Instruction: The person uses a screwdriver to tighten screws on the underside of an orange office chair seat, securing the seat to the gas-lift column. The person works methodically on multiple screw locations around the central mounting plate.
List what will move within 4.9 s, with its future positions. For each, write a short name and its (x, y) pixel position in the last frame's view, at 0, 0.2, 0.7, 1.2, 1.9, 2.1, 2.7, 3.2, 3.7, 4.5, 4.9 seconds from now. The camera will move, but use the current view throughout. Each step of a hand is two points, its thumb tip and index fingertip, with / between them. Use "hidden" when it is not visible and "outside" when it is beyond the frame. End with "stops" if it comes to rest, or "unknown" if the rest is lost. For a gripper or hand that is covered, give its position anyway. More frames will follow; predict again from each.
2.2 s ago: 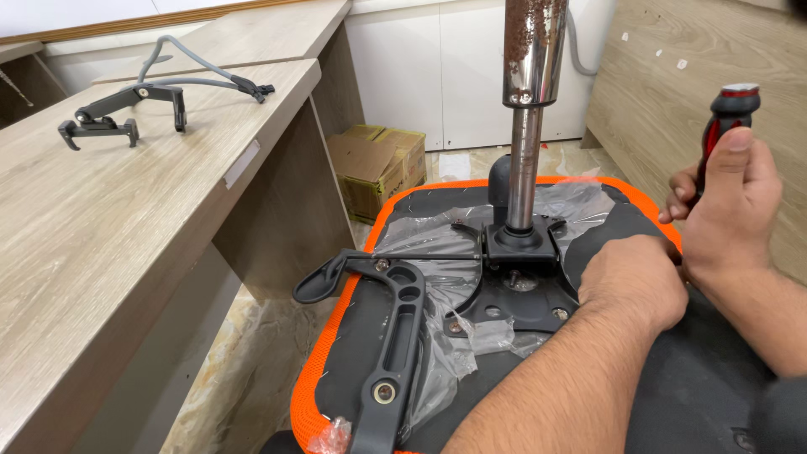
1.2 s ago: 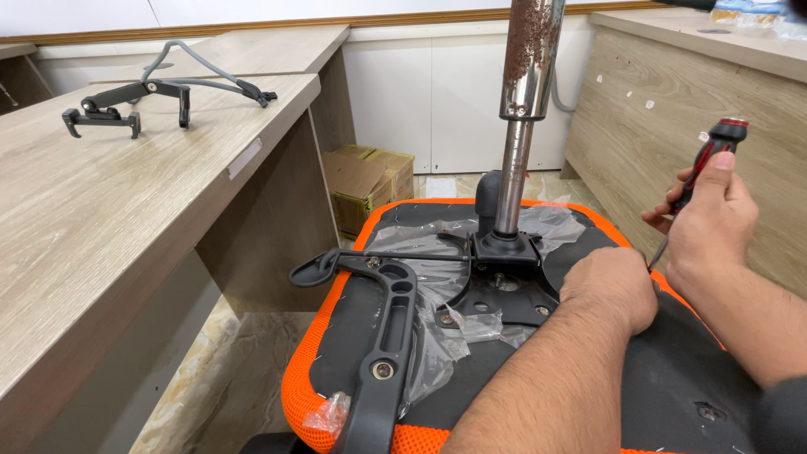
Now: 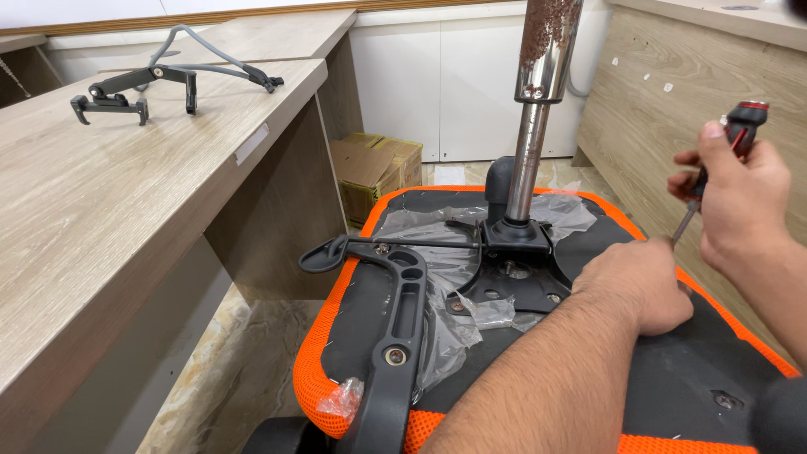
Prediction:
left hand: (678, 299)/(658, 265) (676, 298)/(657, 265) (671, 305)/(650, 249) (679, 307)/(660, 247) (674, 308)/(656, 255) (673, 306)/(658, 253) (674, 307)/(657, 256) (677, 303)/(653, 255) (679, 305)/(650, 258) stops
right hand: (716, 125)/(713, 144) (754, 102)/(719, 135) (753, 94)/(724, 114) (764, 81)/(723, 116) (753, 70)/(708, 114) (747, 86)/(699, 115) (775, 86)/(740, 119) (759, 80)/(719, 116) (792, 78)/(719, 126) (769, 82)/(718, 119) (796, 86)/(732, 133)

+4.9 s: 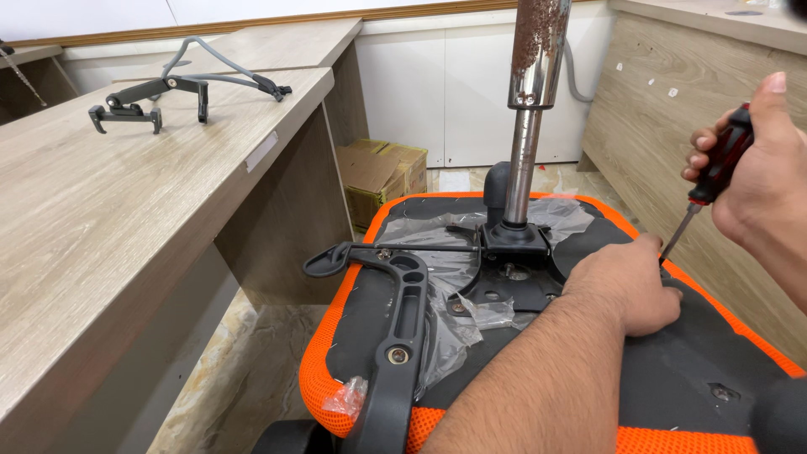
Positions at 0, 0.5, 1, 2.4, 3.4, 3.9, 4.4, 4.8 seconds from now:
red and black screwdriver: (709, 184) (695, 185) (713, 186) (709, 241) (643, 239) (643, 239) (644, 235) (740, 210)
small dark screw: hidden (662, 272) (662, 269) hidden (573, 180) hidden hidden hidden
left hand: (671, 303)/(647, 262) (654, 302)/(648, 258) (653, 302)/(650, 264) (603, 266)/(599, 244) (586, 186)/(568, 180) (539, 263)/(523, 258) (559, 209)/(526, 224) (558, 208)/(520, 214)
right hand: (791, 89)/(729, 136) (768, 83)/(699, 126) outside/(738, 138) (800, 205)/(766, 214) (716, 183)/(673, 212) (717, 183)/(680, 214) (719, 176)/(677, 204) (771, 107)/(737, 145)

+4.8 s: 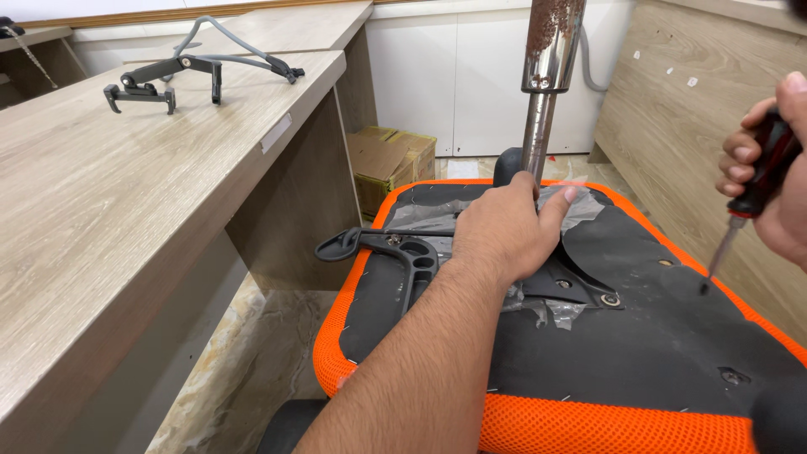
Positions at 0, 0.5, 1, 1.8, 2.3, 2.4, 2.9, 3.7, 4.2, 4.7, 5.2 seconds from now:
red and black screwdriver: (754, 195) (755, 212) outside outside (792, 235) (792, 233) (799, 230) (777, 243) (781, 247) (762, 241) (774, 237)
left hand: (571, 191)/(531, 198) (727, 296)/(671, 245) (791, 360)/(747, 331) (724, 360)/(737, 345) (724, 375)/(738, 356) (725, 375)/(735, 355) (726, 373)/(731, 349) (719, 373)/(724, 352) (720, 377)/(722, 353) (733, 377)/(730, 354) (756, 384)/(716, 359)
right hand: (792, 90)/(755, 129) (777, 90)/(748, 146) outside outside outside outside (802, 111)/outside (798, 97)/(806, 156) outside (795, 116)/(769, 162) outside/(783, 154)

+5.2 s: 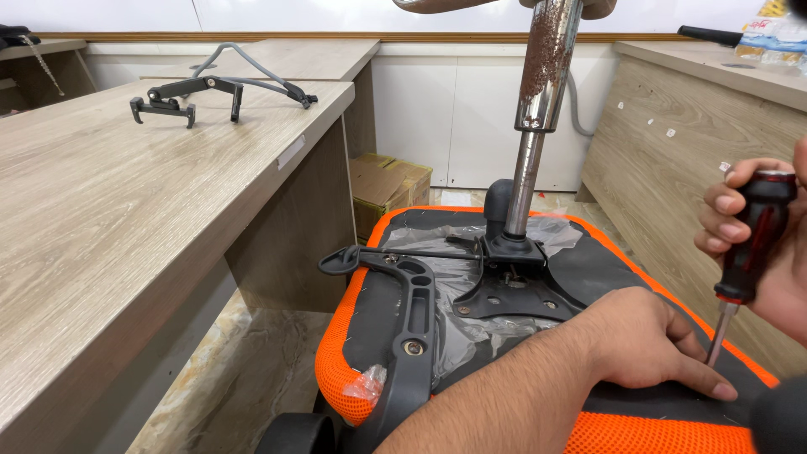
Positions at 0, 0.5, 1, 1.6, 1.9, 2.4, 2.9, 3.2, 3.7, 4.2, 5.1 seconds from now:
left hand: (727, 405)/(692, 383) (734, 391)/(700, 379) (734, 384)/(692, 366) (750, 362)/(710, 360) (749, 352)/(724, 353) (741, 355)/(715, 356) (742, 349)/(718, 346) (737, 359)/(696, 351) (738, 369)/(699, 351) (732, 385)/(686, 365) (711, 399)/(702, 366)
right hand: (805, 158)/(747, 198) (793, 149)/(753, 205) (764, 149)/(736, 196) (740, 163)/(735, 198) (740, 164)/(739, 200) (738, 163)/(727, 204) (729, 165)/(723, 207) (731, 172)/(723, 208) (718, 179)/(730, 221) (732, 186)/(712, 215) (798, 215)/(720, 228)

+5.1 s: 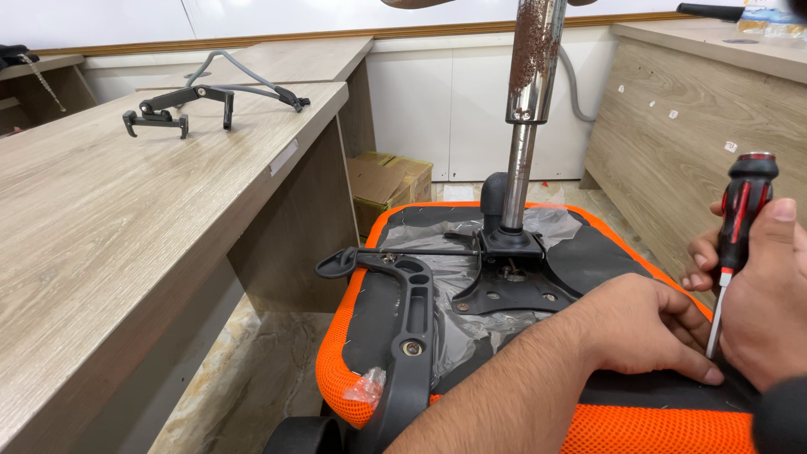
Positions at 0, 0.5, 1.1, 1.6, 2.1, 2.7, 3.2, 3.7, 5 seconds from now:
left hand: (716, 387)/(707, 353) (722, 378)/(707, 355) (716, 382)/(703, 351) (718, 389)/(710, 353) (714, 385)/(717, 356) (711, 387)/(703, 355) (711, 386)/(708, 353) (714, 376)/(723, 353) (736, 367)/(710, 343)
right hand: (796, 195)/(718, 212) (799, 202)/(725, 215) (774, 208)/(727, 220) (781, 165)/(735, 170) (788, 168)/(734, 189) (790, 154)/(721, 175) (789, 157)/(727, 184) (779, 160)/(728, 172) (727, 169)/(712, 197)

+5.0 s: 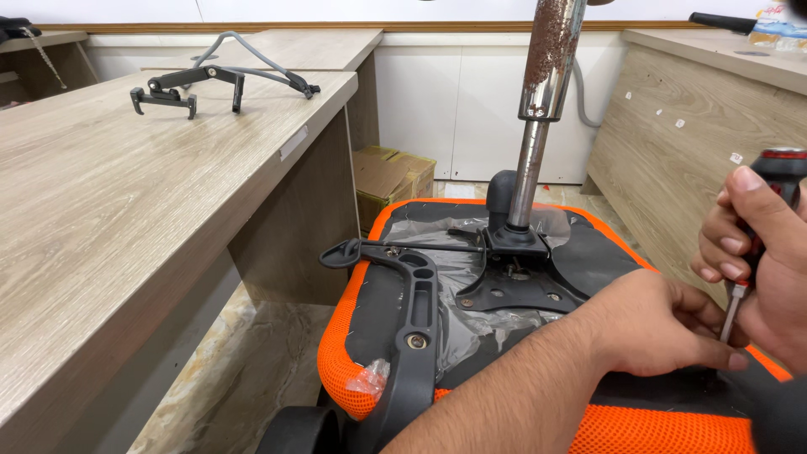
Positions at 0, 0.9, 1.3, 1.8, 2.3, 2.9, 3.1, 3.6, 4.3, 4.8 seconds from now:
left hand: (742, 375)/(715, 351) (748, 375)/(689, 358) (753, 354)/(744, 349) (753, 338)/(736, 335) (750, 353)/(718, 349) (750, 375)/(704, 357) (744, 381)/(721, 358) (744, 374)/(712, 356) (754, 353)/(714, 354) (758, 345)/(715, 349)
right hand: (744, 177)/(727, 205) (755, 182)/(742, 205) (752, 167)/(745, 206) (739, 172)/(756, 229) (733, 171)/(749, 214) (738, 179)/(740, 219) (752, 172)/(753, 213) (742, 172)/(744, 212) (737, 164)/(750, 221) (732, 167)/(756, 224)

